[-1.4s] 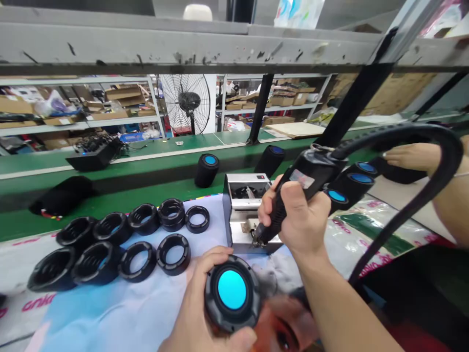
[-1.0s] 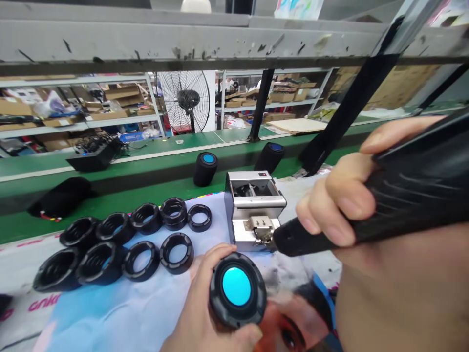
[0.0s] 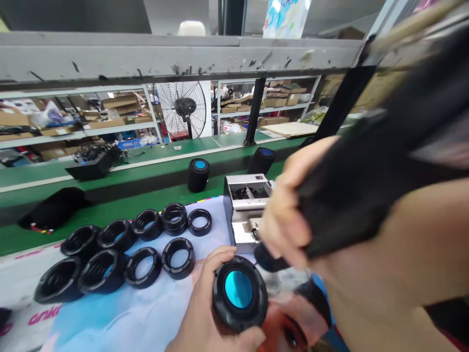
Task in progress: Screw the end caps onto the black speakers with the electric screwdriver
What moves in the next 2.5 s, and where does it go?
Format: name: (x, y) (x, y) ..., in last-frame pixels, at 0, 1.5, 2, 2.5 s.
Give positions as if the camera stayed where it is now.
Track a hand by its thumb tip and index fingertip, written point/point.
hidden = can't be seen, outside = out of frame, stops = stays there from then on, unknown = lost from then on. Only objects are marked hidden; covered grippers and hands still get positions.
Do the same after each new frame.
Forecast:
black speaker with blue end: (239, 292) (240, 288) (239, 293) (240, 307)
left hand: (248, 334)/(227, 257) (263, 341)/(230, 249) outside/(246, 259) outside/(246, 279)

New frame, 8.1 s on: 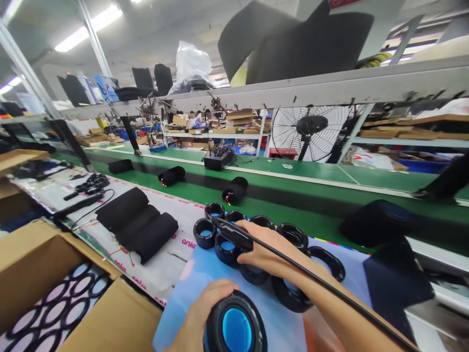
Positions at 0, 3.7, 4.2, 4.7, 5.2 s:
black speaker with blue end: (236, 328) (259, 330) (265, 329) (258, 329) (264, 328)
black electric screwdriver: (233, 234) hidden hidden (290, 330) outside
left hand: outside/(227, 291) outside/(262, 285) outside/(262, 283) outside/(261, 283) outside/(259, 278)

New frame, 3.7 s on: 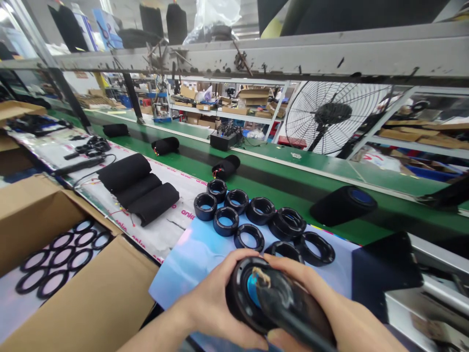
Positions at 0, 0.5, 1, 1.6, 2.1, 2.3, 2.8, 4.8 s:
black speaker with blue end: (251, 291) (257, 291) (250, 291) (257, 290) (335, 347) outside outside outside
black electric screwdriver: hidden hidden (282, 295) outside hidden hidden hidden hidden
left hand: (267, 350)/(258, 256) outside/(260, 255) outside/(258, 254) outside/(256, 250) outside/(351, 302) outside/(411, 326) outside/(378, 309) outside/(430, 348)

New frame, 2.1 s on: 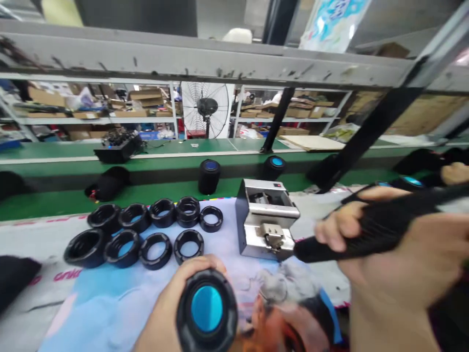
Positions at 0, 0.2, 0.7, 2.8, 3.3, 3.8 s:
black speaker with blue end: (207, 310) (237, 278) (235, 286) stops
black electric screwdriver: (381, 225) (348, 199) (328, 198) hidden hidden (392, 178)
left hand: (240, 337)/(217, 258) (259, 326)/(241, 249) (263, 339)/(232, 248) (262, 335)/(245, 259) (262, 332)/(244, 261) (263, 332)/(244, 254)
right hand: (456, 206)/(366, 201) (370, 185)/(321, 193) (319, 180)/(301, 194) unknown

